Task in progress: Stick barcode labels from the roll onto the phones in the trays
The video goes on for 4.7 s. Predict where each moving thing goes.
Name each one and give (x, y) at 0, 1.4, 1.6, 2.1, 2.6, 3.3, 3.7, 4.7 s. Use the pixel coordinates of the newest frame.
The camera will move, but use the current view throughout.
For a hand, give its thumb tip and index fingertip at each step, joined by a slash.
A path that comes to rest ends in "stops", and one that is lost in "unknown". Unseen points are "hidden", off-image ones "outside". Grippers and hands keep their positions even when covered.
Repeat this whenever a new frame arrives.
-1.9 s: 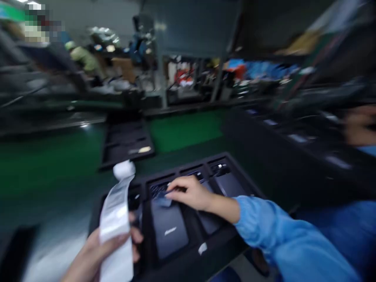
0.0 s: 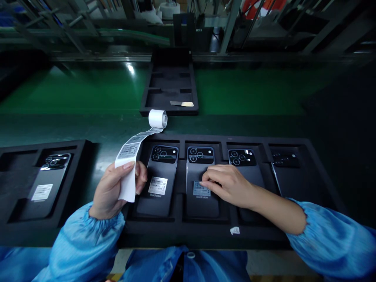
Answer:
right hand: (203, 181)/(207, 186) (203, 182)/(206, 186) (203, 181)/(206, 185) (203, 181)/(206, 185) (202, 182)/(207, 187) (203, 181)/(207, 186) (203, 182)/(207, 186) (198, 196)/(206, 179)

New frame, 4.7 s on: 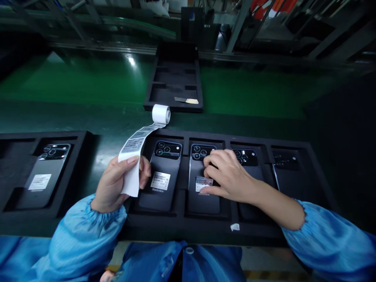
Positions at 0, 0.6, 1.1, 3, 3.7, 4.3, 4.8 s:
white barcode label roll with trailing strip: (161, 115) (159, 115) (164, 117) hidden (177, 98) (181, 107) (187, 106)
dark grey smartphone: (204, 178) (204, 178) (204, 178) hidden (178, 154) (185, 166) (186, 168)
small metal blade with beige handle: (187, 100) (187, 100) (187, 100) (186, 96) (239, 137) (222, 155) (222, 155)
barcode label sticker: (204, 185) (203, 183) (203, 183) hidden (185, 162) (191, 174) (192, 175)
right hand: (201, 192)/(209, 177) (191, 189)/(192, 150) (197, 178)/(193, 153) (187, 103)/(189, 100) (241, 145)/(234, 137) (225, 156)/(225, 162) (225, 156)/(225, 162)

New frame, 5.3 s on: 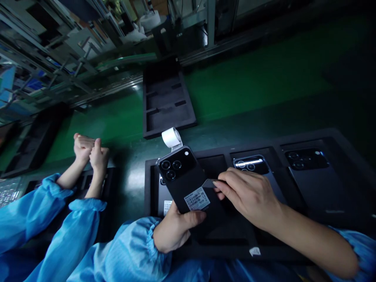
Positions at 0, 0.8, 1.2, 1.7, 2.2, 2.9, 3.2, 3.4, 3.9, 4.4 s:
white barcode label roll with trailing strip: (171, 138) (166, 138) (165, 139) (163, 140) (163, 141) stops
dark grey smartphone: (192, 191) (186, 186) (189, 185) (190, 186) (195, 186) (191, 181) (191, 181) (190, 181) (194, 184) (196, 185)
small metal blade with beige handle: (213, 184) (207, 190) (204, 192) (206, 195) (210, 203) (199, 205) (205, 199) (203, 185) (203, 180) hidden
barcode label sticker: (197, 200) (192, 193) (193, 194) (196, 196) (199, 195) (195, 192) (198, 192) stops
left hand: (207, 215)/(208, 190) (191, 190)/(201, 185) (192, 184)/(200, 181) (195, 187)/(197, 180) (200, 209)/(197, 190) (203, 203)/(200, 191) (198, 220)/(198, 191) (194, 222)/(196, 188) (195, 222)/(197, 187) (194, 218)/(199, 177)
right hand: (219, 182)/(221, 187) (217, 188)/(213, 188) (215, 192)/(211, 192) (214, 196)/(207, 186) (210, 192)/(199, 191) (205, 198)/(199, 199) (191, 199)/(203, 186) (186, 198)/(199, 168) (186, 193)/(198, 172) (196, 182)/(205, 185)

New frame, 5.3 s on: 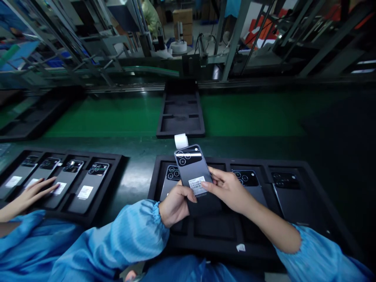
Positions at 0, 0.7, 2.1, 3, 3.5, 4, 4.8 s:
white barcode label roll with trailing strip: (181, 141) (184, 142) (189, 149) (175, 147) (195, 144) (199, 144) (196, 140)
dark grey smartphone: (196, 179) (197, 183) (217, 195) (212, 201) stops
barcode label sticker: (197, 186) (199, 193) (216, 198) (211, 208) stops
barcode label sticker: hidden hidden hidden hidden (209, 183) (208, 198) (207, 196)
left hand: (197, 200)/(206, 171) (140, 161)/(150, 157) (203, 186)/(206, 185) (187, 177)/(193, 173) (223, 207)/(226, 197) (216, 214)/(215, 200) (204, 185)/(213, 185)
right hand: (203, 182)/(198, 171) (187, 124)/(189, 120) (247, 190)/(228, 186) (222, 193)/(217, 175) (219, 185)/(211, 173) (211, 194)/(206, 184) (213, 188)/(205, 186)

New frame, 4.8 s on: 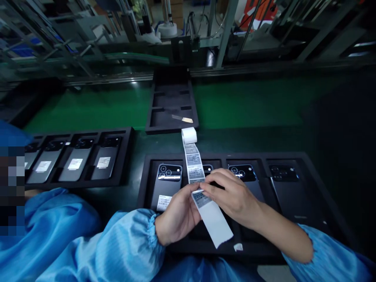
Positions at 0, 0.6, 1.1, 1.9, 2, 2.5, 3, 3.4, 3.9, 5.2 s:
white barcode label roll with trailing strip: (189, 136) (181, 136) (178, 139) (186, 145) (186, 144) (186, 144) stops
barcode label sticker: (202, 197) (198, 196) (243, 204) (245, 181) (229, 182) (229, 186) (249, 145) (274, 189) (247, 162) (255, 205)
left hand: (199, 184)/(208, 185) (195, 181)/(206, 181) (190, 183)/(196, 178) (184, 188)/(188, 183) (184, 188)/(188, 182) (184, 189)/(188, 183) (187, 188)/(188, 183) stops
right hand: (208, 189)/(200, 187) (209, 198)/(199, 191) (259, 207)/(253, 204) (261, 230)/(252, 182) (259, 240)/(241, 185) (250, 212)/(242, 171) (249, 185)/(253, 150) (286, 195)/(279, 186) (255, 189)/(249, 160) (256, 197)/(256, 200)

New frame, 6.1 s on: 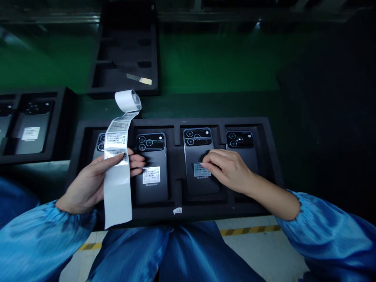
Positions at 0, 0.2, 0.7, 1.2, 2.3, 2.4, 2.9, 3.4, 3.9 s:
right hand: (204, 162)/(205, 166) (204, 163)/(205, 167) (204, 163)/(205, 167) (205, 162)/(205, 167) (203, 168)/(204, 166) (201, 173)/(204, 166) (203, 171)/(206, 161) (204, 164)/(206, 162) (202, 167)/(206, 161)

